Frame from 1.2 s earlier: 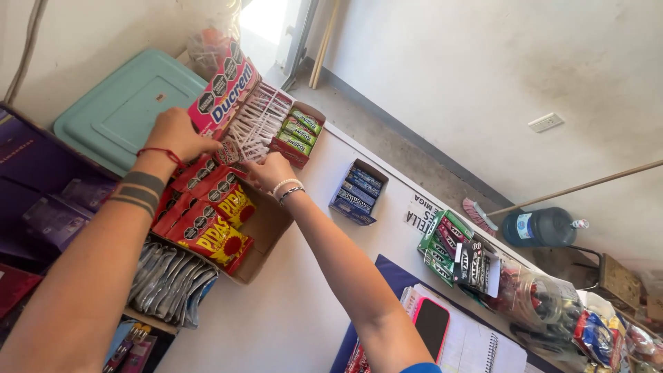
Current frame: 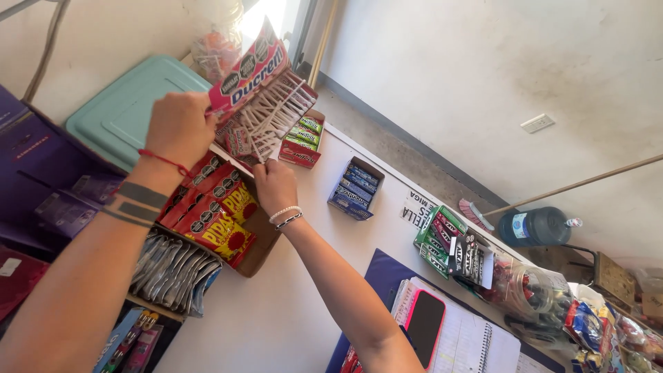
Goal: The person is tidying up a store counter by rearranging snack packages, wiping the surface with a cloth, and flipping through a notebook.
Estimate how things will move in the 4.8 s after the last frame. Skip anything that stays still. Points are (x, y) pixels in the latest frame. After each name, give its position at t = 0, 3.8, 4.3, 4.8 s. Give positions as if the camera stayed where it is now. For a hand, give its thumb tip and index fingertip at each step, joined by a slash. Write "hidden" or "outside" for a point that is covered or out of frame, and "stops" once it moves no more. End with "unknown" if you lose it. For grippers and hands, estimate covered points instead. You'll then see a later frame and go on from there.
pink Ducrem display box: (259, 109) (198, 89) stops
blue Menthoplus candy box: (355, 189) (328, 165) (290, 131) (321, 158)
right hand: (256, 166)/(259, 176) (342, 187)/(352, 173) (305, 153)/(316, 144) (339, 179)/(348, 167)

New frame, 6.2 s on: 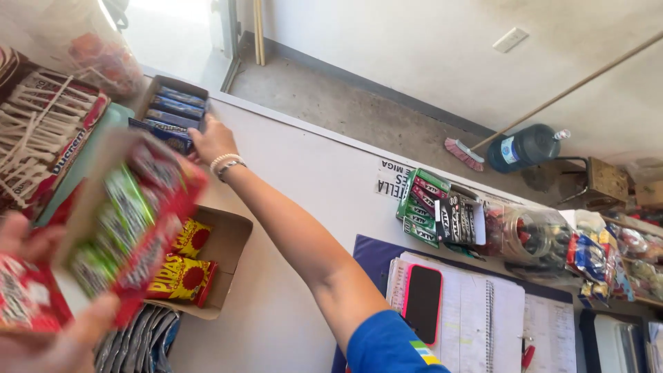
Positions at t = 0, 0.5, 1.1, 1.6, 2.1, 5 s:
red Topline box of green gum: (124, 223) (252, 349) stops
green Alka candy box: (423, 207) (423, 207) (423, 207) (417, 200) (295, 150) (240, 131)
black Alka candy box: (460, 221) (460, 221) (460, 221) (457, 213) (422, 206) (281, 139)
black box of red and teal candy packs: hidden hidden hidden hidden (467, 214) (454, 207)
right hand: (193, 133)/(198, 126) (331, 209)/(326, 195) (457, 240)/(460, 243) (450, 232)/(436, 237) (429, 230)/(424, 240) (458, 235)/(448, 222)

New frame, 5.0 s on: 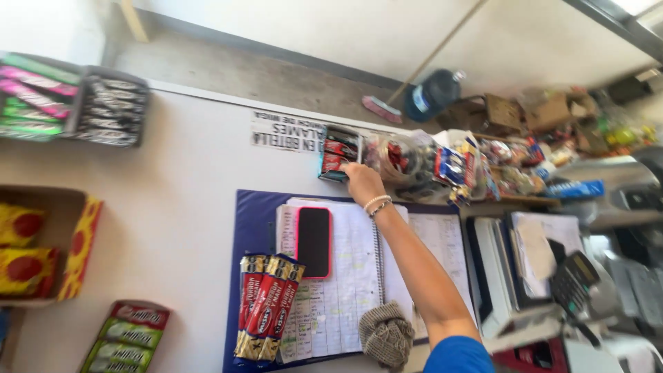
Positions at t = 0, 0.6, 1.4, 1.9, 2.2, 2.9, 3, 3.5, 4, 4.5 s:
red Topline box of green gum: (126, 340) (126, 340) (170, 269) (131, 172) (100, 170) (92, 168) stops
black box of red and teal candy packs: (340, 154) (186, 123) (179, 125) stops
cardboard box of Pipas packets: (43, 245) (43, 245) (43, 245) outside outside outside stops
clear jar of red candies: (390, 161) (390, 161) (390, 161) (390, 161) (390, 161) (392, 163) (390, 163) (175, 242) (118, 341) (62, 340)
right hand: (349, 181)/(338, 171) (195, 149)/(180, 148) (209, 242)/(200, 238) (176, 179)/(183, 173) (135, 182)/(155, 163) (390, 189)/(393, 177) (383, 188)/(386, 175) (166, 287)/(180, 266) outside outside

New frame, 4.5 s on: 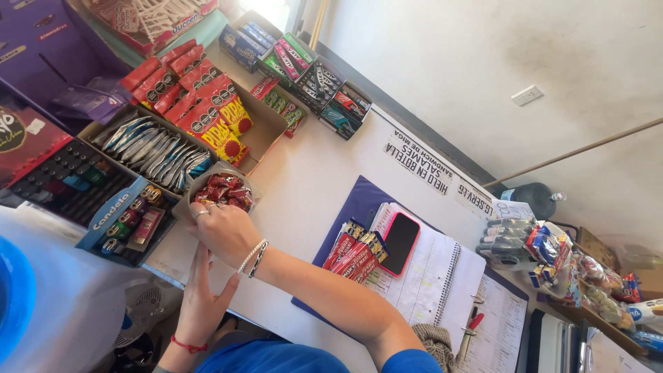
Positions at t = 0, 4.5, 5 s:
clear jar topped with snack bars: (530, 247) (412, 145) (418, 145)
right hand: (188, 228)/(198, 211) (406, 147)/(399, 121) (491, 217)/(515, 190)

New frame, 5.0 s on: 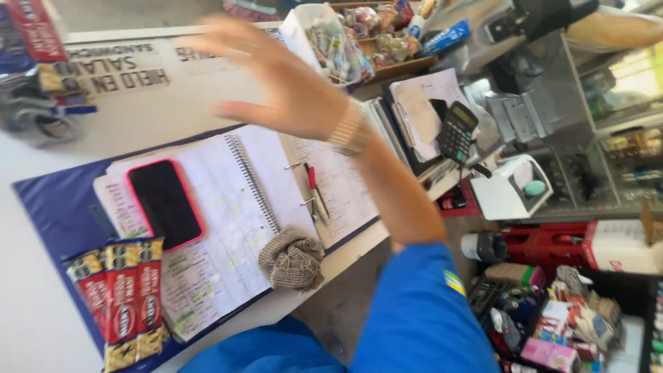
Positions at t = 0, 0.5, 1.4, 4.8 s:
clear jar topped with snack bars: (39, 83) (39, 83) (39, 83) (7, 69)
bundle of red and gold nougat bars: (119, 300) (128, 304) outside outside
right hand: (200, 114)/(183, 52) (156, 287)/(105, 307) (10, 282)/outside (51, 132)/(74, 108)

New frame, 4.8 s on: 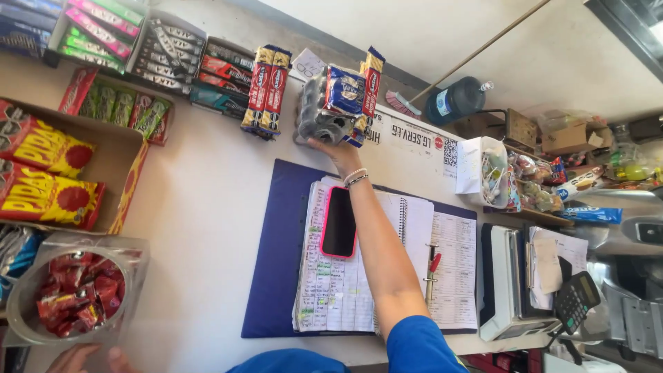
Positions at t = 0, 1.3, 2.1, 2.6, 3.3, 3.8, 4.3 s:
clear jar topped with snack bars: (337, 106) (313, 124) (313, 124) (313, 124) (313, 124) hidden hidden
gray-brown knitted cloth: hidden (395, 317) (257, 177) (219, 163) (268, 195) outside (118, 368)
right hand: (309, 140)/(318, 130) (391, 328)/(408, 302) (264, 202)/(258, 182) (227, 176)/(221, 153) (270, 209)/(262, 189) outside outside

